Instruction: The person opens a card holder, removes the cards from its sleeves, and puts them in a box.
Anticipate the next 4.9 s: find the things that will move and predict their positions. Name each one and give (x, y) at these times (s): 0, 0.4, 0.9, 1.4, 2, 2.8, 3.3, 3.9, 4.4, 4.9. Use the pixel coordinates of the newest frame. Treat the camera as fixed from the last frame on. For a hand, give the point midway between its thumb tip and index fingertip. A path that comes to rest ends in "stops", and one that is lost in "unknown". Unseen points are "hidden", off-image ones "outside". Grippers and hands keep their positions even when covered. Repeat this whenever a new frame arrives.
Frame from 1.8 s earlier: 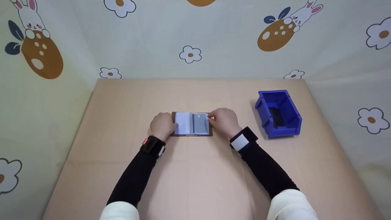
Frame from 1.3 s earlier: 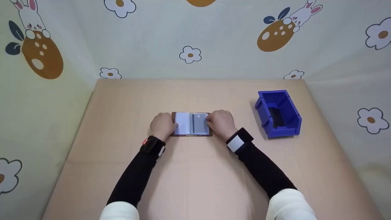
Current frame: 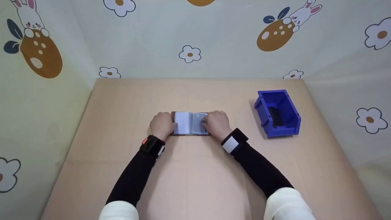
left hand: (171, 126) (171, 127) (171, 126) (171, 126) (171, 123) (187, 132) (187, 132) (182, 131) (173, 130) (170, 131)

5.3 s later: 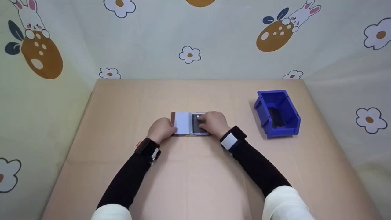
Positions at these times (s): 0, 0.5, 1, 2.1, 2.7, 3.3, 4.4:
left hand: (169, 133) (170, 133) (170, 132) (168, 133) (173, 129) (187, 127) (187, 128)

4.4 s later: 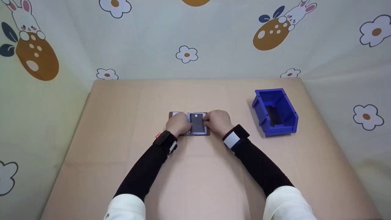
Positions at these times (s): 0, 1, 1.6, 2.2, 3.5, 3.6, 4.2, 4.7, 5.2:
black chip card: (197, 123) (194, 123) (190, 123) (186, 121) (185, 111) (185, 111) (191, 112) (193, 113) (200, 111)
left hand: (185, 127) (182, 127) (177, 126) (174, 125) (171, 116) (171, 117) (178, 118) (179, 119) (175, 120)
right hand: (201, 123) (201, 123) (201, 122) (201, 122) (201, 120) (201, 118) (196, 115) (197, 115) (206, 113)

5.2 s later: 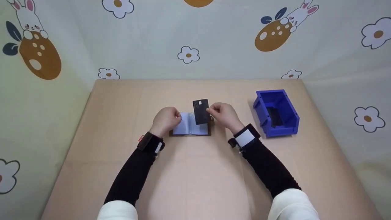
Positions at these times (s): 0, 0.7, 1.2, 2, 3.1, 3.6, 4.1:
black chip card: (202, 112) (246, 103) (277, 104) (274, 118) stops
left hand: (176, 121) (170, 125) stops
right hand: (207, 113) (251, 105) (282, 106) (282, 107) (220, 115) (205, 120) (203, 125)

